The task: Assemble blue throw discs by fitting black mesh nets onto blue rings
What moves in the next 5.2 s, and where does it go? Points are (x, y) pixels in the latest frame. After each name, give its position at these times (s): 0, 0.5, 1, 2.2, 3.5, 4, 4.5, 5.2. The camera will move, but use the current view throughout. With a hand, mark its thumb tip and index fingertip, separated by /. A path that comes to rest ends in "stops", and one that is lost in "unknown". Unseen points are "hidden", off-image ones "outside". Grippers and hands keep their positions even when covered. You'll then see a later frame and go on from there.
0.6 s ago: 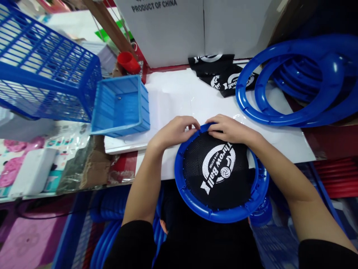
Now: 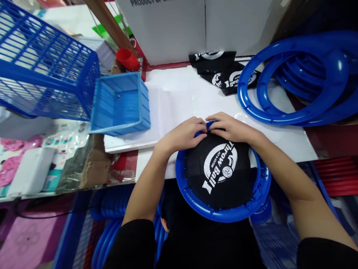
blue ring with black Throw Ball mesh net: (223, 170) (222, 170) (217, 165) (220, 169) (222, 172) (215, 170) (215, 169) (212, 166)
left hand: (206, 134)/(206, 136) (207, 132)/(214, 128) (204, 128)/(213, 124) (215, 151)/(208, 136) (210, 136)/(206, 136) (206, 132)/(202, 133) (202, 137)/(198, 137) (198, 125)/(198, 128)
right hand: (210, 131)/(206, 134) (223, 122)/(218, 123) (241, 168)/(242, 153) (231, 138)/(226, 135) (231, 135)/(229, 129) (228, 130)/(226, 128) (229, 129)/(226, 127) (228, 127)/(224, 127)

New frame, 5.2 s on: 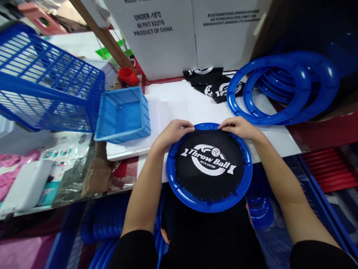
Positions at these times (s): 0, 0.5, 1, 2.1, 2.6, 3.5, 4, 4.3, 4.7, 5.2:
left hand: (194, 129)/(194, 133) (193, 129)/(195, 132) (193, 127)/(197, 128) (203, 142)/(196, 142) (197, 141)/(194, 140) (193, 131)/(194, 133) (193, 130)/(194, 132) (194, 129)/(195, 132) (200, 139)/(202, 137) (203, 142)/(204, 140)
right hand: (221, 130)/(218, 130) (222, 129)/(219, 130) (222, 130)/(219, 131) (222, 130)/(218, 131) (217, 141)/(211, 139) (214, 128)/(216, 130) (214, 128)/(216, 130) (214, 129)/(214, 129) (210, 139)/(203, 137) (212, 141)/(208, 141)

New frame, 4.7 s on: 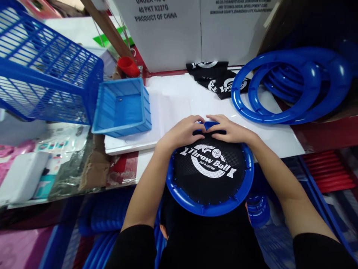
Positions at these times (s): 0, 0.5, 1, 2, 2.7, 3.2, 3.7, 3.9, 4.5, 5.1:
blue ring with black Throw Ball mesh net: (210, 167) (209, 170) (206, 167) (210, 175) (216, 176) (214, 177) (213, 175) (213, 175) (214, 174) (214, 179)
left hand: (203, 136)/(205, 134) (205, 139)/(206, 137) (209, 132)/(205, 133) (209, 130)/(208, 133) (204, 133)/(204, 135) (206, 134)/(205, 136) (205, 131)/(204, 134) (205, 131)/(203, 134) (205, 131)/(204, 133) (197, 135)/(198, 135)
right hand: (213, 136)/(206, 133) (215, 138)/(211, 138) (208, 131)/(212, 131) (209, 131)/(210, 134) (209, 133)/(208, 135) (206, 131)/(207, 134) (207, 129)/(208, 131) (207, 129)/(208, 132) (208, 131)/(208, 132) (210, 139)/(209, 141)

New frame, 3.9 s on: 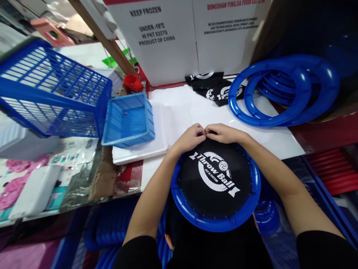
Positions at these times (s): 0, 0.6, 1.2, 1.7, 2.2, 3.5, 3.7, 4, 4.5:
left hand: (205, 137)/(203, 140) (205, 138)/(204, 139) (198, 142)/(199, 142) (198, 146)/(197, 148) (197, 145)/(197, 147) (193, 146)/(194, 147) (193, 147)/(194, 147) (193, 147)/(195, 148) (196, 135)/(197, 137)
right hand: (207, 136)/(207, 138) (208, 137)/(208, 138) (210, 145)/(210, 146) (210, 145)/(206, 144) (200, 145)/(201, 146) (201, 143)/(201, 144) stops

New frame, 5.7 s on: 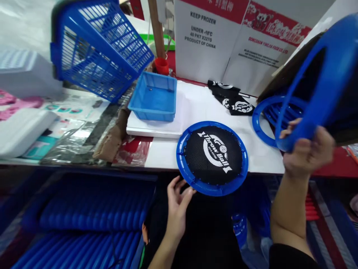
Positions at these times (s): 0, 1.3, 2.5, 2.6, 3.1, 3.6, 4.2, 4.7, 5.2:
blue ring with black Throw Ball mesh net: (213, 158) (211, 168) (244, 172) (240, 171) (239, 173) (235, 175) (227, 178) (219, 170) (212, 159)
blue plastic ring: hidden (221, 149) (234, 148) (235, 158) (237, 167) (234, 172) (225, 177) (218, 169) (211, 158)
left hand: (190, 187)/(180, 177) (191, 182)/(189, 172) (251, 202)/(234, 176) (250, 206)/(229, 169) (276, 214)/(240, 162) (281, 222)/(244, 166) (253, 234)/(236, 190) (219, 210)/(208, 177) (214, 184)/(204, 184)

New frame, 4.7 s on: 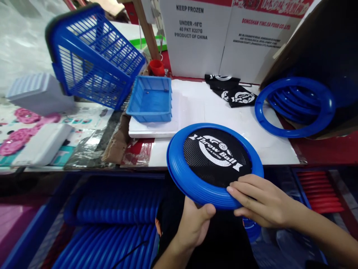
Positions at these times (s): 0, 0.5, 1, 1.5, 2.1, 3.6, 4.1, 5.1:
blue ring with black Throw Ball mesh net: (215, 164) (211, 154) (210, 150) (207, 149) (211, 154) (228, 156) (236, 163) (237, 162)
blue plastic ring: (215, 164) (211, 153) (210, 149) (207, 148) (211, 153) (228, 152) (236, 156) (237, 158)
left hand: (214, 203)/(207, 171) (214, 178)/(205, 179) (208, 179)/(202, 175) (205, 181)/(198, 168) (203, 187)/(197, 170) (267, 187)/(236, 154) (287, 195)/(233, 144) (288, 201)/(226, 140)
right hand: (238, 213)/(228, 191) (223, 195)/(218, 183) (219, 193)/(215, 183) (241, 170)/(236, 168) (244, 167)/(238, 166) (259, 185)/(245, 163) (271, 183)/(250, 160) (274, 195)/(256, 169)

